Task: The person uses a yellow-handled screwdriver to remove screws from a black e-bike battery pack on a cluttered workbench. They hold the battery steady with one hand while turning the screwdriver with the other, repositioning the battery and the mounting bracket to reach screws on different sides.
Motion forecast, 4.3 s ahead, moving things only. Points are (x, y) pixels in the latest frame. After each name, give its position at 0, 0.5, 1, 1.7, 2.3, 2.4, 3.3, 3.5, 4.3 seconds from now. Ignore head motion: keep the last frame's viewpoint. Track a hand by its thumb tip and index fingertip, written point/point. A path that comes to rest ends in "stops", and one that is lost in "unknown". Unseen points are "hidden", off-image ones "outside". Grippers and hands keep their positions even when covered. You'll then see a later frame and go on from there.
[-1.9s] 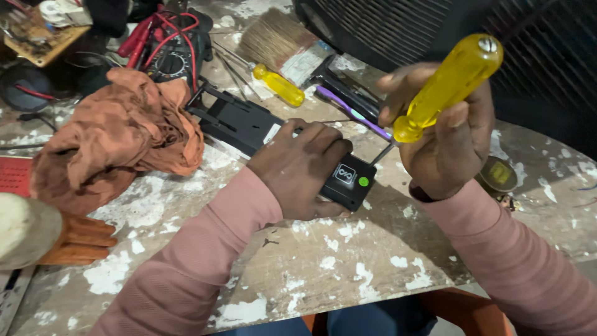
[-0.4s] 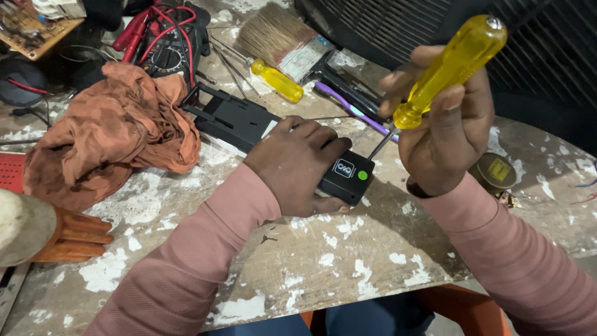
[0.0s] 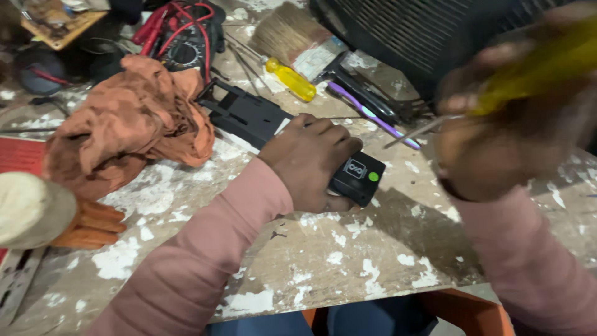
large yellow-handled screwdriver: (494, 93) (500, 70) (511, 78) (352, 119) (385, 109) (384, 108) (364, 122) (366, 122) (364, 114)
black and white LED lamp (battery pack): (289, 142) (289, 146) (314, 124) (242, 86) (259, 87) (263, 88) (306, 113) (318, 124) (323, 122)
left hand: (347, 206)/(354, 148) (320, 197)/(330, 136) (334, 156)/(284, 77) (155, 68)/(199, 22) (171, 59)/(212, 24) (182, 58)/(213, 24) (278, 76)/(290, 66) (290, 90)/(301, 70) (295, 80)/(303, 65)
right hand: (557, 80)/(528, 36) (577, 68)/(534, 11) (558, 62)/(510, 41) (325, 186)/(341, 106) (348, 163)/(349, 96) (351, 160)/(347, 100) (346, 160)/(337, 124) (343, 157)/(334, 131) (353, 148)/(337, 131)

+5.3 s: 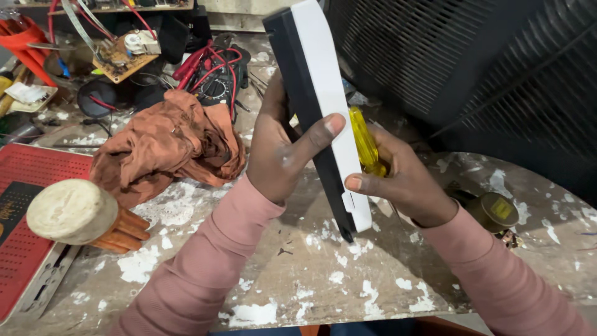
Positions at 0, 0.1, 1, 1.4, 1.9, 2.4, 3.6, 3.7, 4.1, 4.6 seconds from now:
large yellow-handled screwdriver: (366, 147) (370, 145) (487, 107) (463, 150) (512, 156) (516, 140) (465, 175) (466, 170) (440, 146) (455, 123)
black and white LED lamp (battery pack): (323, 119) (329, 106) (301, 171) (305, 182) (305, 183) (300, 182) (305, 187) (306, 187) (298, 179) (296, 178)
left hand: (340, 118)/(315, 68) (353, 134)/(313, 57) (306, 211)/(360, 179) (301, 215)/(352, 194) (309, 219)/(354, 208) (308, 225)/(362, 203) (321, 244)/(370, 203) (336, 254)/(372, 208) (353, 253)/(365, 190) (346, 248)/(364, 186)
right hand: (352, 181)/(340, 132) (356, 176)/(346, 123) (538, 82)/(488, 88) (527, 129)/(440, 146) outside/(491, 163) outside/(505, 143) (553, 156)/(443, 197) (552, 157)/(444, 197) (500, 127)/(455, 105) (443, 134)/(473, 103)

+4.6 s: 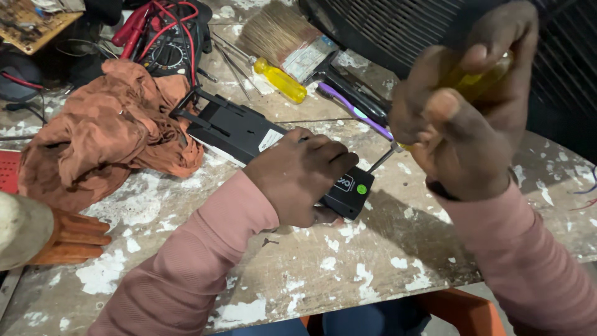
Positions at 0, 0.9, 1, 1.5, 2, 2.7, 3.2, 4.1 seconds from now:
large yellow-handled screwdriver: (459, 84) (459, 101) (463, 100) (439, 100) (422, 124) (448, 106) (450, 91) (438, 106)
right hand: (444, 99)/(481, 59) (567, 57)/(490, 49) (564, 55)/(484, 56) (556, 64)/(484, 53) (542, 13)/(486, 65) (568, 46)/(498, 46) (544, 62)/(483, 41) (456, 80)/(493, 17)

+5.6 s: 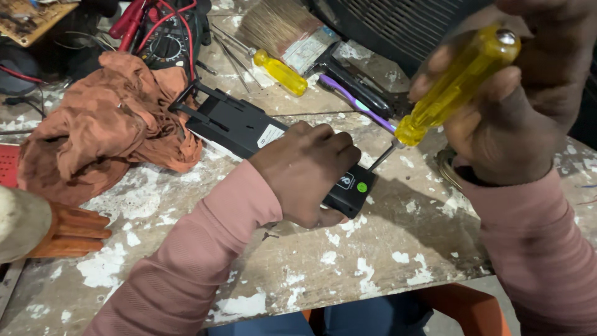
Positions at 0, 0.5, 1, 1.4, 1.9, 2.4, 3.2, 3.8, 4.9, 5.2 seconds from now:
large yellow-handled screwdriver: (442, 98) (447, 84) (439, 93) (447, 92) (449, 104) (455, 100) (446, 100) (454, 99) (449, 97) (450, 94)
right hand: (505, 75)/outside (512, 52)/(503, 4) (443, 74)/(526, 9) (505, 77)/(507, 9) (460, 76)/(500, 27) (542, 63)/(500, 20) (484, 84)/(498, 33) (521, 80)/(502, 24) (527, 70)/(505, 13) (530, 79)/outside

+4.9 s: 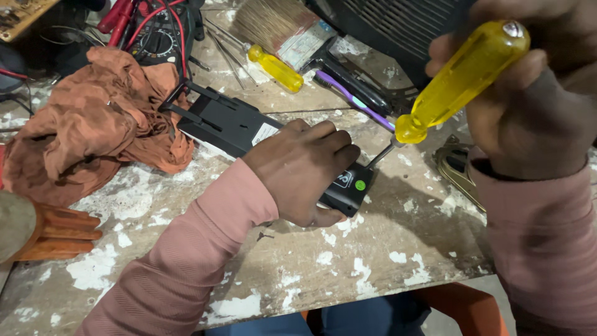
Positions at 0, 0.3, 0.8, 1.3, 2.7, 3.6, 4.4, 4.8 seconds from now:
right hand: (529, 66)/(506, 6) (532, 75)/outside (513, 94)/(499, 17) (491, 89)/(491, 26) (527, 79)/(464, 28) (460, 96)/(464, 49) (468, 98)/(440, 42) (455, 109)/(470, 66)

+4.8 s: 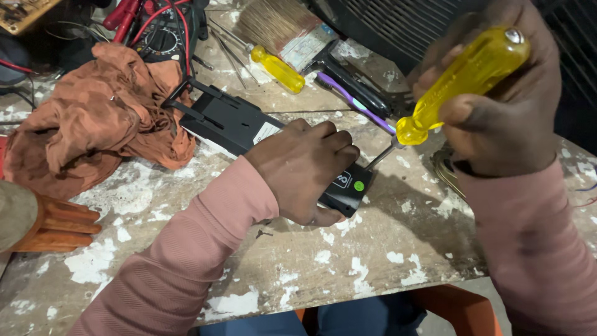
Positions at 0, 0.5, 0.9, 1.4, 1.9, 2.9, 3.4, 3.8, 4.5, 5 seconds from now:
right hand: (453, 112)/(468, 70) (477, 94)/(452, 51) (504, 93)/(446, 51) (465, 117)/(473, 59) (463, 109)/(466, 54) (475, 103)/(465, 51) (498, 98)/(469, 35) (500, 89)/(486, 38) (477, 105)/(478, 49) (482, 106)/(465, 33)

